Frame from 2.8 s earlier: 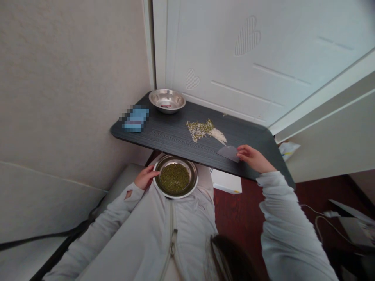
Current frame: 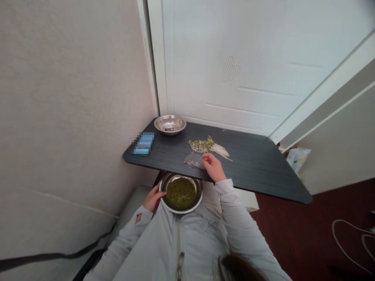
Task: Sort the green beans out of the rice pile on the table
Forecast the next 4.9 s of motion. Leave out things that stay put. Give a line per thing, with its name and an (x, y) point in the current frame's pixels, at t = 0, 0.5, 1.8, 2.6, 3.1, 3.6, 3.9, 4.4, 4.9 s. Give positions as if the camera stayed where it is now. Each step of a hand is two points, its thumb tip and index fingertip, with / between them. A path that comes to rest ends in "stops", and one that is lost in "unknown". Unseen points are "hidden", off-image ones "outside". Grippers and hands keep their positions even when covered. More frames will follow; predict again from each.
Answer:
translucent plastic scraper: (195, 160) (193, 161) (190, 167) (195, 168) (200, 161) (196, 160) (194, 162) (194, 164) (195, 165)
right hand: (204, 162)/(202, 159) (202, 163)/(200, 159) (198, 169)/(196, 164) (205, 165)/(203, 165) (210, 162)/(208, 159) (206, 161)/(205, 157) (204, 162)/(201, 159) (204, 165)/(201, 161) (205, 165)/(202, 163)

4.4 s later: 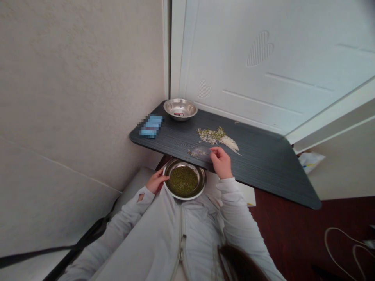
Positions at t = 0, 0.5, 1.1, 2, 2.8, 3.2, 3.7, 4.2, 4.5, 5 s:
right hand: (213, 155)/(210, 150) (213, 155)/(211, 153) (212, 155)/(209, 151) (210, 154)/(208, 150) (209, 154)/(206, 150) (209, 153)/(207, 149) (216, 159)/(211, 154) (210, 164)/(204, 160) (210, 163)/(204, 159) (216, 165)/(210, 161)

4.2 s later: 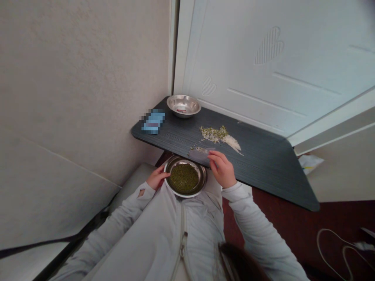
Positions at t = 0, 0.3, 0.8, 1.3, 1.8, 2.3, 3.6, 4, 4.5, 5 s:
translucent plastic scraper: (199, 156) (200, 156) (205, 157) (215, 154) (208, 157) (206, 152) (202, 148) (200, 150) (195, 152) (194, 154)
right hand: (212, 162)/(206, 158) (212, 162)/(206, 157) (218, 164)/(212, 159) (225, 155)/(223, 151) (218, 158)/(217, 154) (215, 151)/(214, 149) (211, 151)/(210, 148) (211, 152)/(209, 149) (206, 154)/(204, 150) (205, 156)/(203, 153)

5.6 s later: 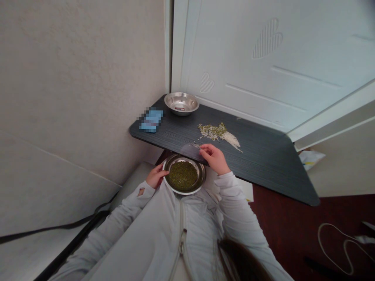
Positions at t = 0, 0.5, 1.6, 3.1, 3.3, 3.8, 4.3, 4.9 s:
translucent plastic scraper: (190, 151) (203, 144) (201, 147) (189, 149) (188, 150) (200, 147) (197, 148) (214, 148)
right hand: (201, 152)/(200, 149) (214, 146)/(213, 143) (210, 148)/(208, 146) (199, 151)/(197, 148) (199, 152)/(197, 149) (211, 149)/(211, 147) (207, 149)/(206, 147) (223, 149)/(222, 148)

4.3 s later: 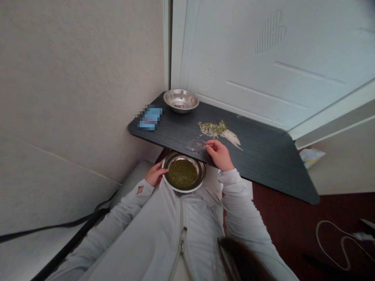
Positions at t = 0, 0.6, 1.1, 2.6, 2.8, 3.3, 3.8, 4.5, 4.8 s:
translucent plastic scraper: (197, 146) (214, 146) (209, 152) (209, 157) (208, 157) (203, 158) (198, 155) (217, 147) (215, 140)
right hand: (207, 147)/(206, 145) (224, 147)/(223, 146) (219, 152)/(217, 150) (221, 163)/(217, 159) (220, 165)/(216, 159) (215, 170)/(211, 164) (208, 168)/(203, 163) (227, 147)/(226, 146) (224, 145)/(224, 143)

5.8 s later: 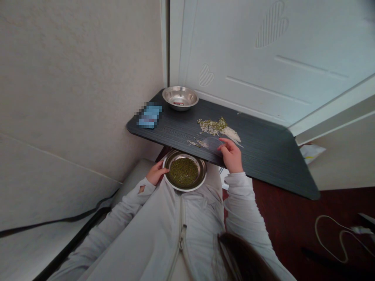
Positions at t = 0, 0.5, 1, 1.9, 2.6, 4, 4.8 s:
translucent plastic scraper: (211, 144) (207, 146) (206, 145) (203, 152) (209, 145) (205, 144) (201, 151)
right hand: (222, 148)/(219, 140) (220, 150)/(216, 142) (219, 150)/(215, 142) (214, 155)/(208, 146) (220, 149)/(218, 141) (216, 148)/(214, 141) (212, 153)/(208, 145)

